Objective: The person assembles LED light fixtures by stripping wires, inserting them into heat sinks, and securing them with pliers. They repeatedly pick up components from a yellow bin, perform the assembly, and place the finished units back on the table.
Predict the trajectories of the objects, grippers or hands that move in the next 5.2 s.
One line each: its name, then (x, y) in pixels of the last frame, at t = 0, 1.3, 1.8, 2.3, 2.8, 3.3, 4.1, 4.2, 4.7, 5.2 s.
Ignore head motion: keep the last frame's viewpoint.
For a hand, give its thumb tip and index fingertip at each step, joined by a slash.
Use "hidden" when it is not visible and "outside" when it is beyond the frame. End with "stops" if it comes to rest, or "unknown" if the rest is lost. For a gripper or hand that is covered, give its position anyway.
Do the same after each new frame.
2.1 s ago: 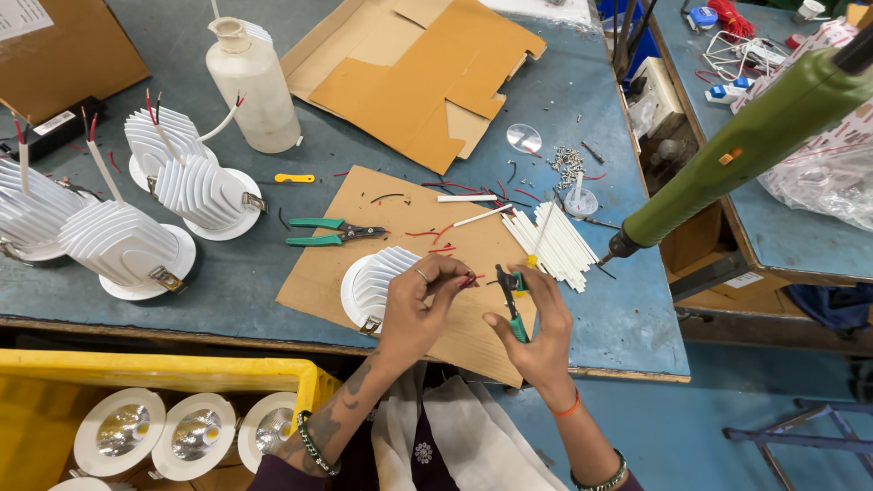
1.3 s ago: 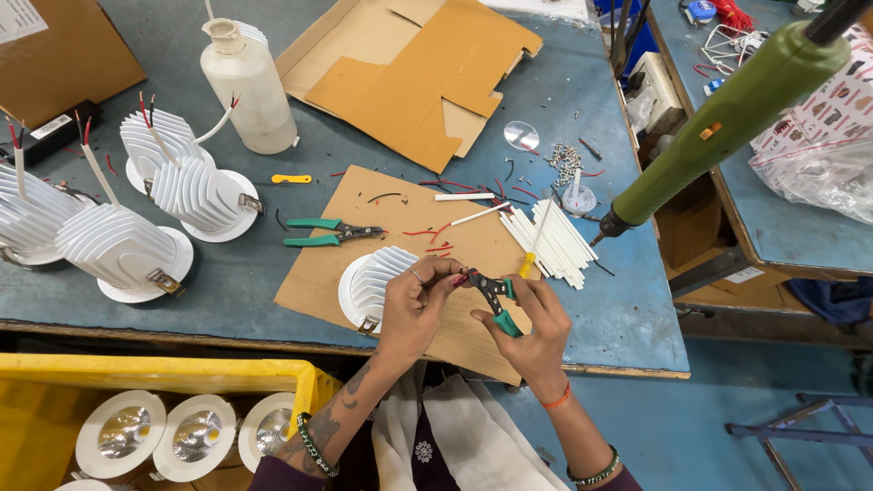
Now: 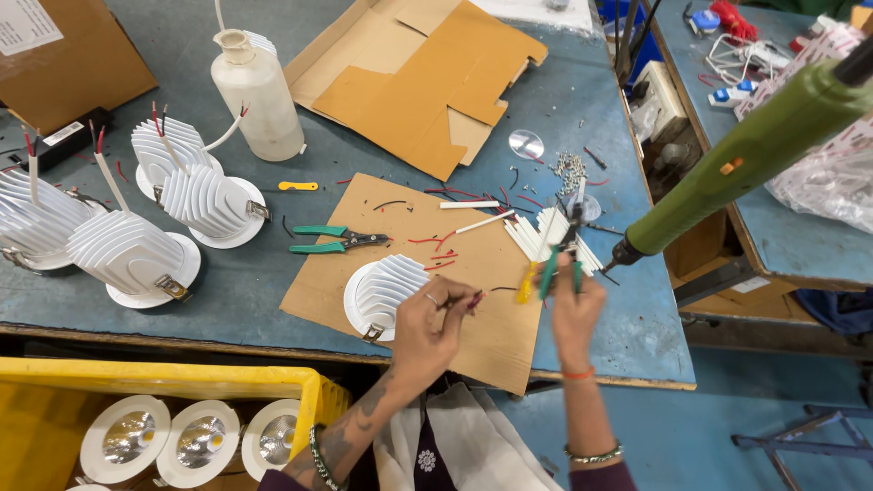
white finned LED downlight: (383, 295) (382, 297) (386, 296) (396, 288) (398, 282) (328, 170) stops
green-handled wire stripper: (565, 252) (515, 313) (541, 296) (474, 289) (445, 318) (461, 294) (429, 293) (419, 304) (388, 324) (398, 325)
left hand: (466, 293)/(472, 289) (470, 296)/(474, 284) (467, 301)/(484, 281) (453, 314)/(390, 226) (422, 298)/(378, 223) (352, 161)/(291, 115) (227, 284)/(192, 250) (165, 348)/(138, 328) outside (209, 475)/(207, 446)
right hand: (542, 265)/(532, 268) (494, 329)/(530, 291) (529, 303)/(530, 290) (475, 299)/(496, 272) (465, 312)/(483, 278) (460, 310)/(480, 275) (454, 314)/(483, 274) (456, 318)/(484, 276) (451, 309)/(476, 277) (455, 311)/(478, 269)

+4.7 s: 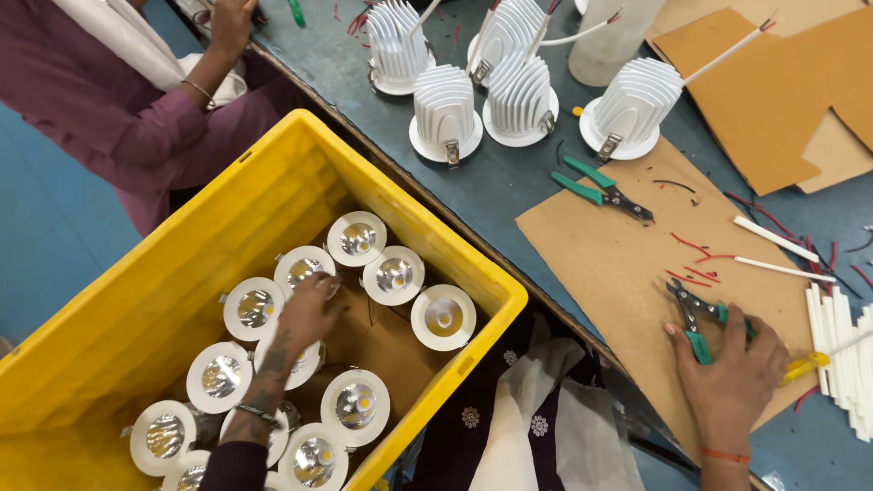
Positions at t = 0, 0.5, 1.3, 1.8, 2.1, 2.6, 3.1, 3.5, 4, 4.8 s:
white finned LED downlight: (393, 276) (400, 281) (479, 264) (655, 296) (659, 292) (713, 326) (701, 311) (722, 310) (716, 303) (724, 305)
green-handled wire stripper: (693, 315) (708, 325) (720, 339) (794, 343) stops
white insulating wire sleeve: hidden hidden hidden hidden hidden hidden hidden hidden outside (779, 397)
left hand: (343, 310)/(337, 280) (387, 305)/(397, 285) (434, 213)/(451, 218) (620, 239)/(615, 251) (621, 245)/(623, 239) (729, 339)/(761, 311) (769, 320)/(781, 316) (790, 357)/(822, 354) (781, 350)/(822, 343) (787, 367)/(811, 364)
right hand: (671, 331)/(728, 321) (679, 336)/(744, 316) (680, 345)/(749, 332) (700, 352)/(743, 321) (743, 324)/(774, 297) (762, 300)/(759, 298) (854, 382)/(857, 376) (863, 407)/(869, 407) outside (796, 436)/(805, 432)

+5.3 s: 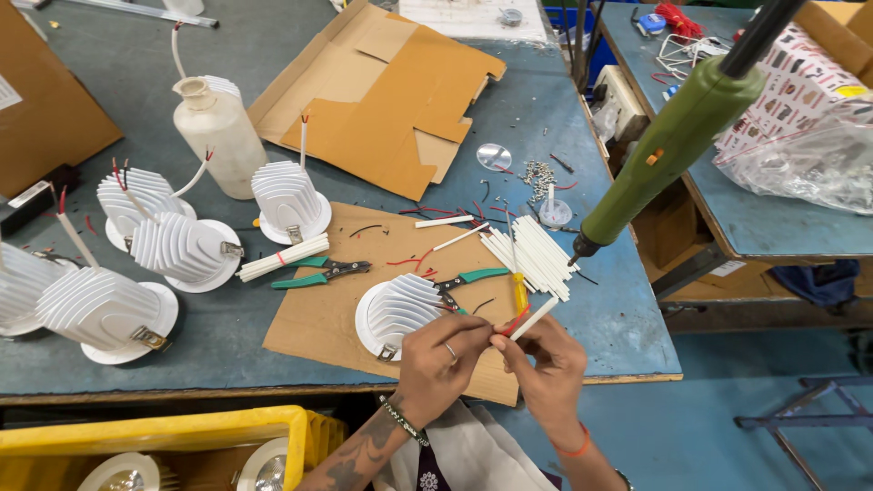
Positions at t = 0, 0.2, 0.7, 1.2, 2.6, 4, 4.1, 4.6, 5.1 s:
white insulating wire sleeve: (535, 318) (553, 327) (559, 311) (582, 316) (617, 320) (600, 324) (599, 335) (586, 327) (540, 315)
left hand: (485, 337)/(489, 327) (497, 339)/(499, 329) (506, 325)/(509, 319) (508, 331)/(520, 322) (491, 326)/(505, 311) (500, 336)/(515, 323) (499, 334)/(514, 321) (489, 329)/(491, 304) (467, 316)/(464, 297)
right hand: (500, 340)/(504, 328) (512, 339)/(517, 331) (524, 326)/(530, 310) (534, 323)/(536, 320) (591, 319)/(575, 306) (558, 320)/(551, 314) (554, 323)/(550, 316) (543, 317)/(542, 306) (507, 313)/(501, 302)

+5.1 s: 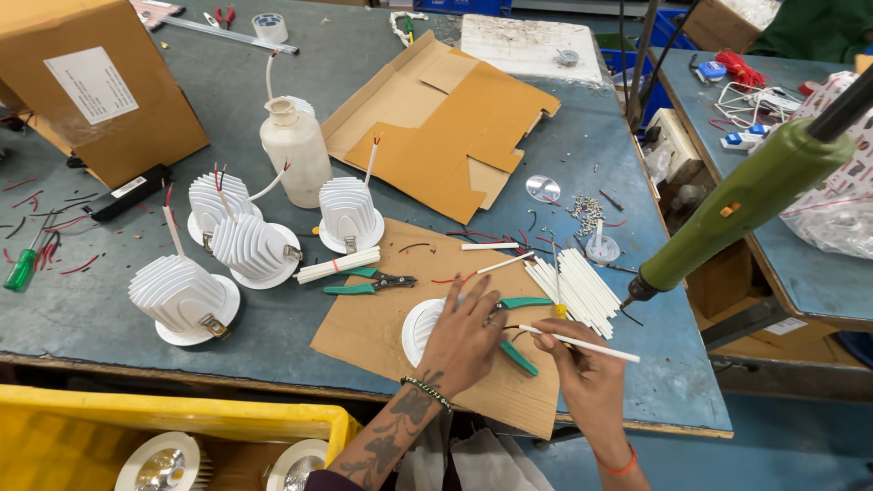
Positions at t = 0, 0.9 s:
white finned LED downlight: (430, 330) (446, 323)
white insulating wire sleeve: (580, 344) (509, 313)
left hand: (505, 336)/(504, 318) (464, 337)/(455, 287)
right hand: (546, 337)/(541, 326) (471, 321)/(471, 313)

